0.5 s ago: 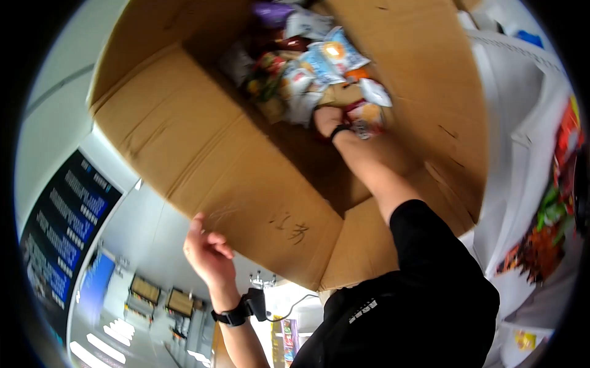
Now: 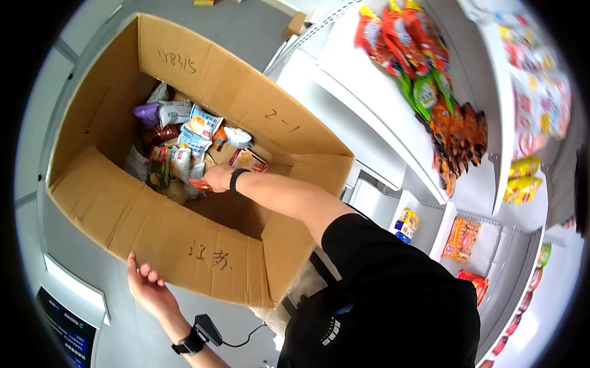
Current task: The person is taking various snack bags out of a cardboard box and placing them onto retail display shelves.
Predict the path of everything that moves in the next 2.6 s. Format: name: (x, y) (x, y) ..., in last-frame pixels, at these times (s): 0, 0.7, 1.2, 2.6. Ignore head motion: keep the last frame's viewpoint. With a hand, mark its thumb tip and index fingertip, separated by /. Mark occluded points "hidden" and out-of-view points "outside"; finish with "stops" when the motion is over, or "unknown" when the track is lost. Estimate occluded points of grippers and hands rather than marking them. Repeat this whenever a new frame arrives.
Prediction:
red-orange snack bag: (200, 184) (286, 354) (390, 361) (439, 198)
left hand: (127, 265)/(132, 252) outside/(204, 361) outside/(371, 357) (410, 327)/(393, 286)
right hand: (218, 187)/(217, 184) (336, 337)/(331, 326) (421, 344)/(413, 341) (443, 204)/(438, 195)

